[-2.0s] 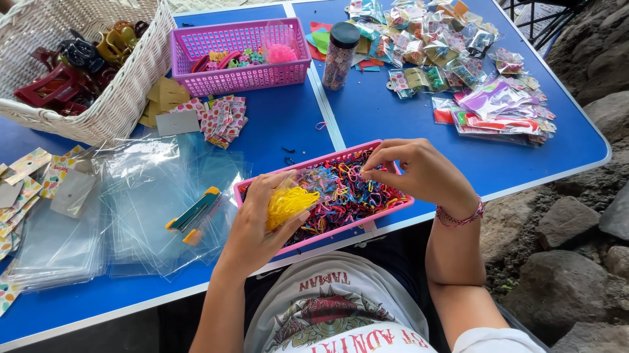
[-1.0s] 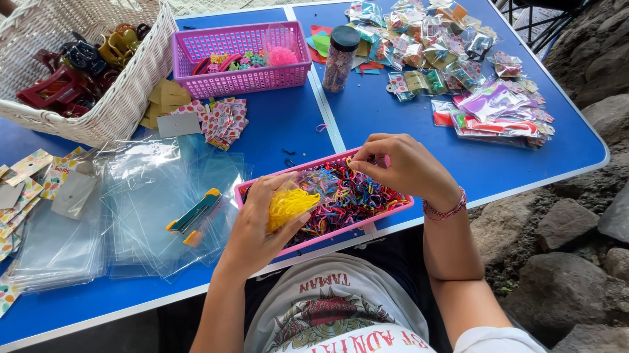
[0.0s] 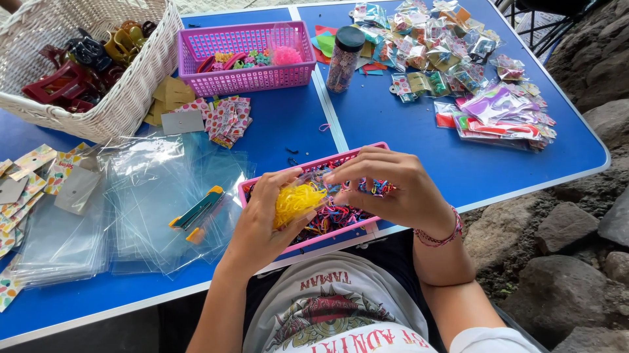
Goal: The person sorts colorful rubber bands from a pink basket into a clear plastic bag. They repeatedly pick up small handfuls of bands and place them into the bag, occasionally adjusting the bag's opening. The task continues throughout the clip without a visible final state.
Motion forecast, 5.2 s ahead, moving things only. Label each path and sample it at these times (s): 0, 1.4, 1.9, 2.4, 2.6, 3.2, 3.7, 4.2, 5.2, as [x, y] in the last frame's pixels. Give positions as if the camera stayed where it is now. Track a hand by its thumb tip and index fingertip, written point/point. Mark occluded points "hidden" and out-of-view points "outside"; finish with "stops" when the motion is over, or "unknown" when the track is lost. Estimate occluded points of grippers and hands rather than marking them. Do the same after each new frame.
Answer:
clear plastic bag of yellow rubber bands: [299, 199] [309, 207] [309, 207] [309, 207] [313, 205] [296, 190] [284, 177] [281, 180] [288, 184]
right hand: [330, 202]/[326, 186] [373, 186]/[374, 187] [373, 188]/[373, 187] [380, 184]/[378, 184] [367, 195]/[366, 194] [351, 186]/[346, 181] [337, 219]/[321, 186] [338, 205]/[317, 176] [364, 196]/[353, 174]

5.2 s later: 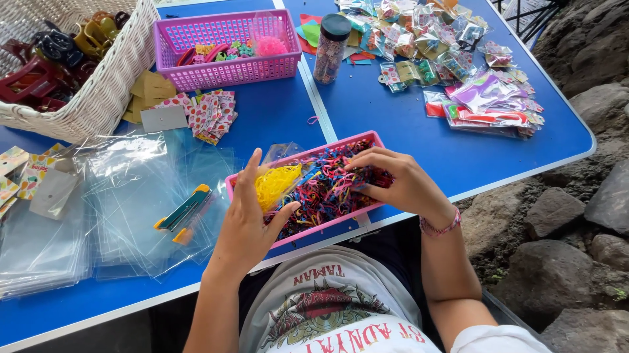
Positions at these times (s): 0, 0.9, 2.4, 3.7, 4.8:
clear plastic bag of yellow rubber bands: [277, 180] [288, 186] [290, 191] [291, 193] [287, 190]
left hand: [295, 207]/[259, 153] [305, 215]/[271, 156] [307, 221]/[279, 162] [309, 222]/[280, 162] [293, 208]/[275, 160]
right hand: [356, 190]/[344, 168] [363, 181]/[353, 166] [374, 171]/[361, 174] [350, 165]/[346, 158] [337, 174]/[334, 169]

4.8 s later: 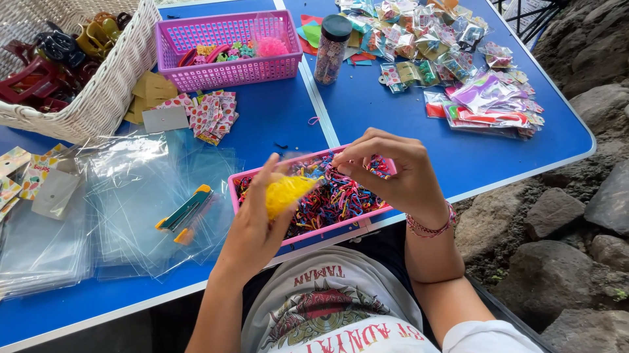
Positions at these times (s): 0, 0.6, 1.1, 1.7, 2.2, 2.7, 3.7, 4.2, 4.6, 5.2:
clear plastic bag of yellow rubber bands: [288, 188] [269, 174] [273, 175] [274, 175] [276, 177] [277, 179] [280, 181] [287, 188] stops
left hand: [294, 207]/[276, 159] [280, 194]/[265, 157] [280, 195]/[268, 158] [282, 196]/[270, 160] [285, 197]/[269, 157] [288, 200]/[275, 159] [287, 202]/[273, 158] [295, 209]/[281, 162] stops
right hand: [338, 173]/[336, 167] [329, 219]/[301, 187] [341, 201]/[314, 179] [327, 189]/[311, 177] [378, 177]/[363, 175] [355, 154]/[352, 152] [355, 159]/[346, 158] [337, 163]/[330, 159] [318, 171]/[315, 164] [365, 193]/[366, 184]

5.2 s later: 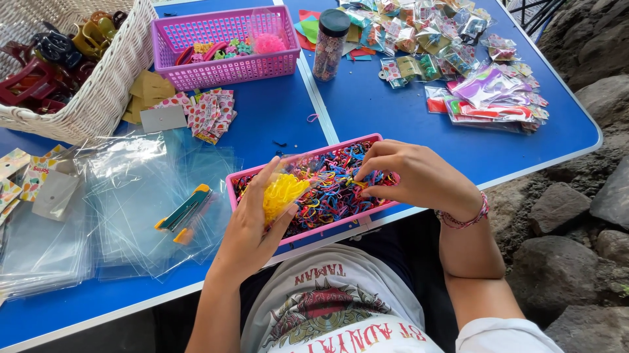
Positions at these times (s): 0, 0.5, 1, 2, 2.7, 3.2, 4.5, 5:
pinch of yellow rubber bands: [358, 183] [367, 181] [374, 177] [371, 169] [373, 161] [371, 169] [362, 164] [332, 162]
right hand: [363, 192]/[364, 182] [372, 184]/[369, 181] [374, 185]/[369, 174] [377, 172]/[373, 166] [381, 171]/[379, 162] [381, 179]/[376, 168] [369, 168]/[364, 161] [341, 170]/[338, 164]

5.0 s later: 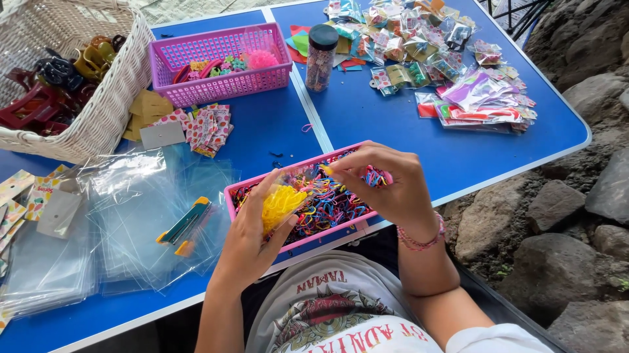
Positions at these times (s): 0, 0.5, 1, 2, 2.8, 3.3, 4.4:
pinch of yellow rubber bands: hidden hidden [363, 183] [347, 169] [332, 173] [314, 176] hidden
right hand: [335, 177]/[332, 171] [354, 186]/[348, 182] [363, 191]/[363, 185] [350, 177]/[339, 168] [338, 181]/[336, 178] [325, 192]/[321, 183] [328, 211]/[307, 191]

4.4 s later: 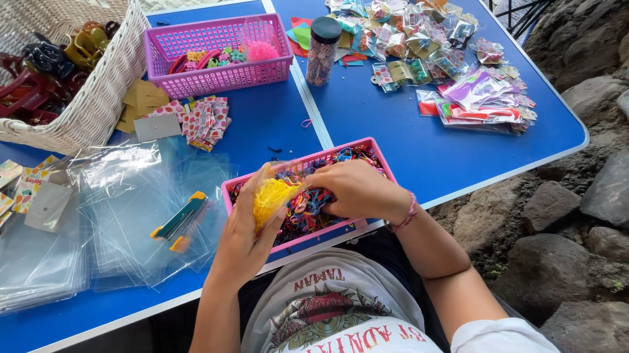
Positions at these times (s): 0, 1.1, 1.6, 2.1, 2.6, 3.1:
right hand: [327, 210]/[305, 188] [335, 190]/[327, 182] [342, 200]/[337, 200] [347, 195]/[344, 186] [349, 184]/[343, 180] [345, 197]/[340, 194]

